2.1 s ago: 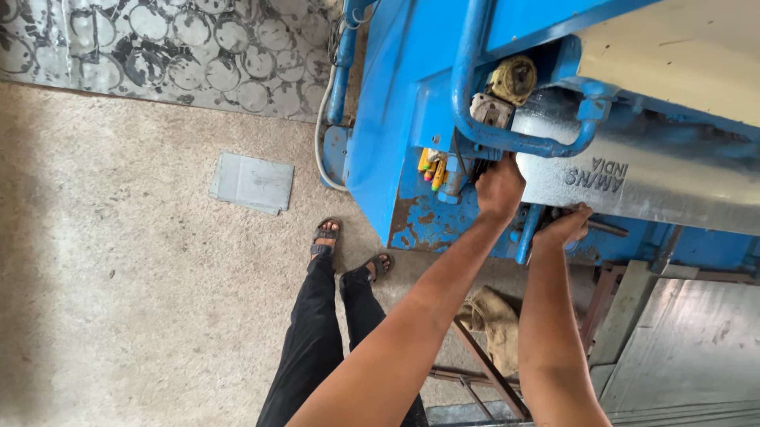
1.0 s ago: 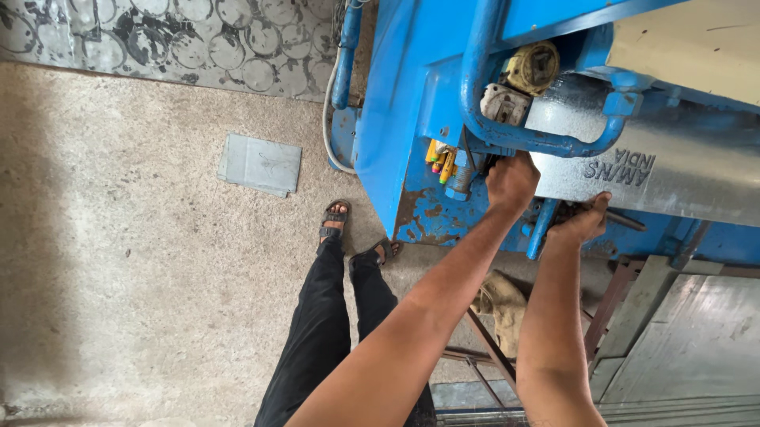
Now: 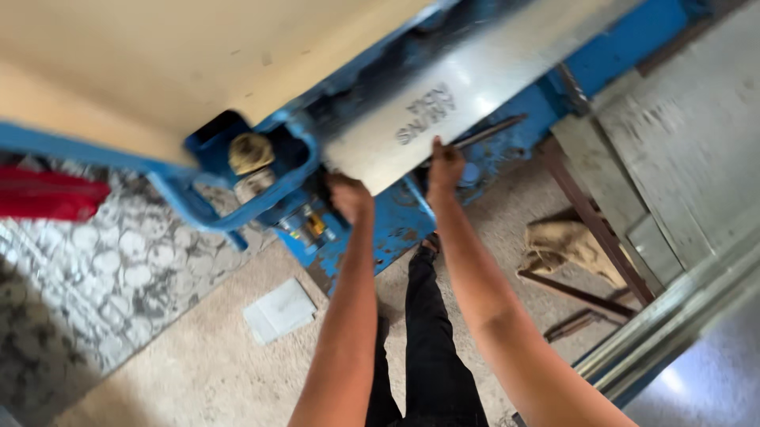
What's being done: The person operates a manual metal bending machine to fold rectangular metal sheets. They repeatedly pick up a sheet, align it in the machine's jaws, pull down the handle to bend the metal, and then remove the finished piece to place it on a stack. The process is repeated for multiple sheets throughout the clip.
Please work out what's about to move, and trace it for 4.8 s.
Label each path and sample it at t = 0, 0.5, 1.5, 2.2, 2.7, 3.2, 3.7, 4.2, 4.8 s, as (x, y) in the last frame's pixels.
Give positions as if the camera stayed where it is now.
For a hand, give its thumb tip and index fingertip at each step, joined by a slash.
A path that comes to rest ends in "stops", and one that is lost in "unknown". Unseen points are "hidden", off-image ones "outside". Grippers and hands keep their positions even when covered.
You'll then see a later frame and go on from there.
galvanized metal sheet stamped AM/NS INDIA: (457, 89) (460, 89) (465, 84) (485, 67) (474, 76) (528, 102) (683, 282) outside outside
left hand: (339, 173)/(334, 176) (338, 169)/(329, 169) (326, 178)/(322, 184) (334, 173)/(326, 176) (328, 174)/(323, 178) (367, 206)/(343, 194) (458, 249)/(449, 231) outside outside
right hand: (436, 139)/(436, 151) (436, 139)/(434, 154) (426, 151)/(424, 162) (433, 145)/(427, 154) (428, 148)/(424, 160) (455, 177)/(470, 182) (579, 308)/(602, 301) outside outside

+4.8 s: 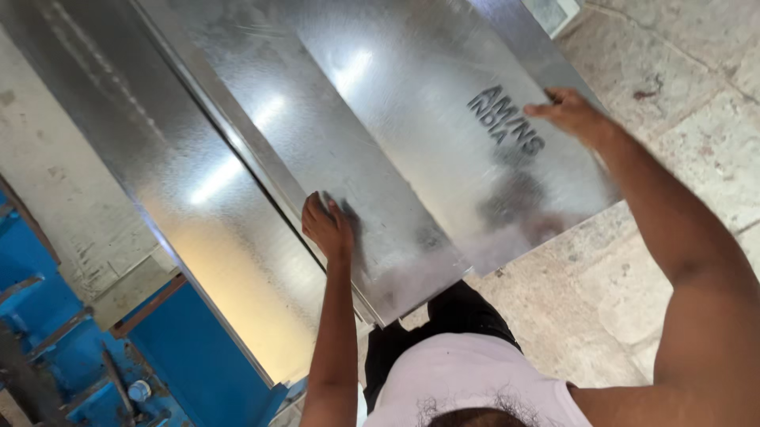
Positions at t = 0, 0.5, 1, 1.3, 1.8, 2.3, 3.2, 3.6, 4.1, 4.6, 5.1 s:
galvanized metal sheet stamped AM/NS INDIA: (457, 107) (519, 72) (486, 71) (456, 53) (412, 57) (412, 57) (412, 57) (412, 57) (412, 57) (412, 57) hidden
plain galvanized metal sheet: (166, 166) (166, 166) (166, 166) (166, 166) (166, 166) (166, 166) (167, 299) (253, 252) (249, 282) (246, 316) outside
left hand: (332, 205)/(314, 196) (349, 196)/(330, 185) (344, 191)/(325, 182) (336, 192)/(318, 184) (323, 196)/(304, 185) (239, 334)/(225, 331) (263, 373)/(262, 371) (268, 391)/(269, 387) (277, 371)/(273, 363) (277, 357)/(273, 352) (179, 425)/(194, 406)
right hand: (525, 117)/(525, 110) (574, 41)/(592, 27) (534, 44)/(567, 40) (500, 47)/(530, 27) (322, 200)/(318, 182) (265, 279)/(258, 266) (250, 356)/(257, 334) (290, 244)/(292, 220) unknown

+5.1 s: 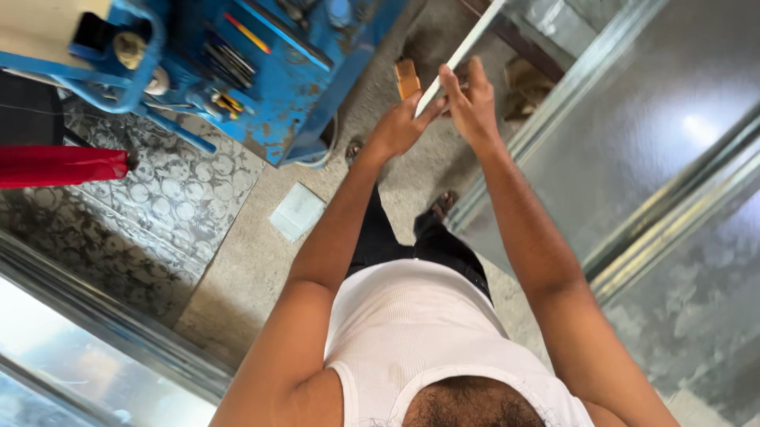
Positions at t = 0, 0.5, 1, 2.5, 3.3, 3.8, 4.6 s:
plain galvanized metal sheet: (461, 53) outside (411, 18) outside outside outside outside
left hand: (438, 102)/(430, 100) (366, 104)/(352, 106) (302, 97)/(290, 92) (264, 79)/(262, 82) (294, 65)/(298, 67) (284, 71)/(287, 77) (282, 90)/(277, 97)
right hand: (444, 76)/(452, 77) (441, 126)/(458, 125) (401, 116)/(396, 133) (308, 35)/(320, 47) (320, 31)/(326, 44) (354, 32)/(355, 44) (324, 43)/(336, 51)

